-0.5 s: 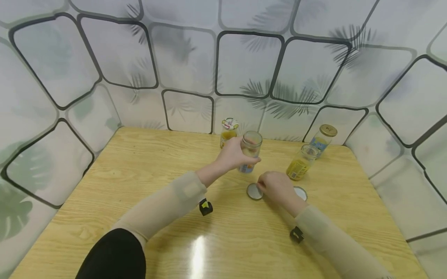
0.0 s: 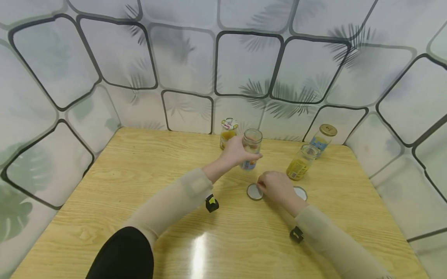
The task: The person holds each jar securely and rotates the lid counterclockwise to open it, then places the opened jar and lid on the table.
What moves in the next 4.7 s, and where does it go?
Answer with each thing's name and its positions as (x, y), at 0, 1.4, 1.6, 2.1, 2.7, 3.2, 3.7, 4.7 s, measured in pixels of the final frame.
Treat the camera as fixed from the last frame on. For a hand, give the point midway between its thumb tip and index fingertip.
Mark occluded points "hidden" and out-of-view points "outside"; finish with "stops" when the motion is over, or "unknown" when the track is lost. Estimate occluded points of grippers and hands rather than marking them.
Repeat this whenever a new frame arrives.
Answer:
open glass jar with blue label: (250, 149) (256, 157) (256, 157) (261, 157) stops
left hand: (260, 149) (262, 158) (258, 158) (263, 158) (261, 155) (258, 134) (236, 112) (229, 131)

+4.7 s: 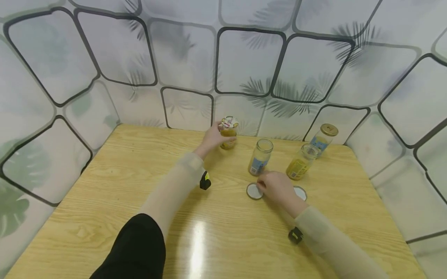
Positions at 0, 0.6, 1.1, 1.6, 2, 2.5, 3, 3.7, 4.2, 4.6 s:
glass jar with yellow contents: (228, 135) (229, 134) (229, 134) (229, 134) (227, 135) (228, 132) (231, 126) (236, 164) (237, 171) (237, 173)
white lid with colorful pattern: (229, 122) (230, 122) (229, 122) (230, 123) (227, 124) (228, 117) (231, 107) (237, 146) (240, 154) (240, 156)
left hand: (229, 129) (232, 132) (231, 134) (230, 135) (229, 136) (230, 134) (235, 129) (240, 167) (242, 175) (242, 175)
right hand: (257, 184) (257, 184) (256, 184) (256, 185) (256, 185) (257, 184) (257, 185) (257, 185) (257, 182) (262, 156)

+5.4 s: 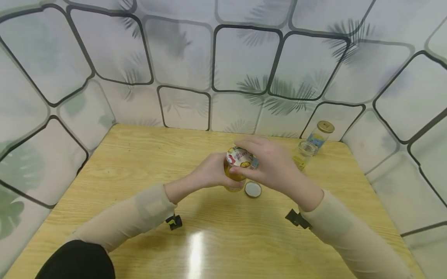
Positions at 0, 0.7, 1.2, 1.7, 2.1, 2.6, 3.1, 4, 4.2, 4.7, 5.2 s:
glass jar with yellow contents: (234, 173) (234, 172) (232, 170) (231, 164) (230, 159) (222, 152) (221, 149) (220, 150) (220, 150) (218, 148) (215, 146)
white lid with colorful pattern: (240, 157) (240, 158) (237, 154) (238, 149) (246, 140) (247, 160) (230, 187) (208, 202) (207, 203) (207, 197) (206, 190)
left hand: (243, 175) (241, 176) (238, 171) (237, 169) (234, 167) (227, 160) (227, 157) (224, 157) (225, 157) (223, 154) (220, 152)
right hand: (233, 158) (235, 159) (236, 155) (238, 151) (249, 140) (248, 156) (232, 184) (214, 205) (212, 207) (210, 199) (208, 192)

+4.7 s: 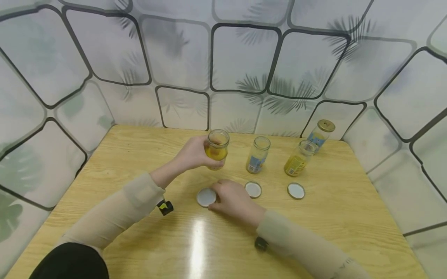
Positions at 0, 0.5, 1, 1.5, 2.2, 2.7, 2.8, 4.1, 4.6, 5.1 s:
glass jar with yellow contents: (217, 149) (214, 147) (213, 146) (212, 142) (208, 146) stops
left hand: (222, 155) (219, 153) (218, 150) (217, 146) (211, 151) stops
right hand: (210, 200) (208, 193) (208, 191) (209, 191) (209, 191) (209, 192) (209, 192) (299, 105) (331, 118) (321, 132)

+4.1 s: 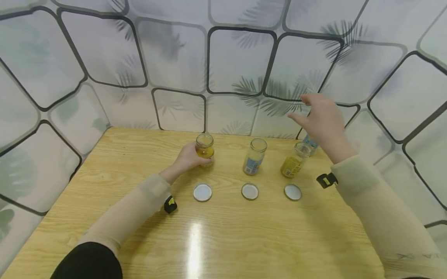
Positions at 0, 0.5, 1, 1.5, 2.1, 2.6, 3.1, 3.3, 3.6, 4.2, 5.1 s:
tall glass jar with blue label: (310, 143) (310, 143) (313, 140) (313, 140) (316, 144) (326, 136) (339, 110) (338, 105) (334, 95) (295, 113) (257, 154)
gold metal lid: (321, 127) (321, 127) (321, 128) (321, 128) (324, 134) (336, 121) (353, 89) (355, 82) (352, 68) (308, 82) (264, 128)
right hand: (294, 107) (326, 119) (316, 133) (312, 137) (314, 140) (319, 130) (330, 102) (329, 97) (321, 88) (280, 105) (243, 150)

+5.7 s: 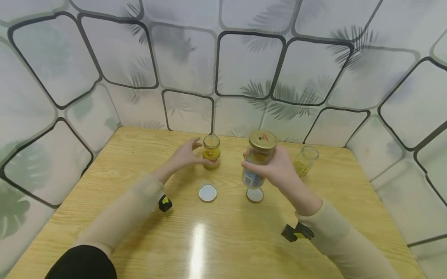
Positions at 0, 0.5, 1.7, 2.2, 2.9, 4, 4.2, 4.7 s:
tall glass jar with blue label: (258, 162) (255, 163) (252, 169) (252, 170) (254, 165) (261, 164) stops
gold metal lid: (263, 139) (260, 142) (259, 147) (258, 149) (250, 138) (171, 172) (164, 186) (163, 188)
left hand: (205, 148) (220, 111) (268, 152) (264, 151) (252, 129) (177, 168) (169, 179) (163, 181)

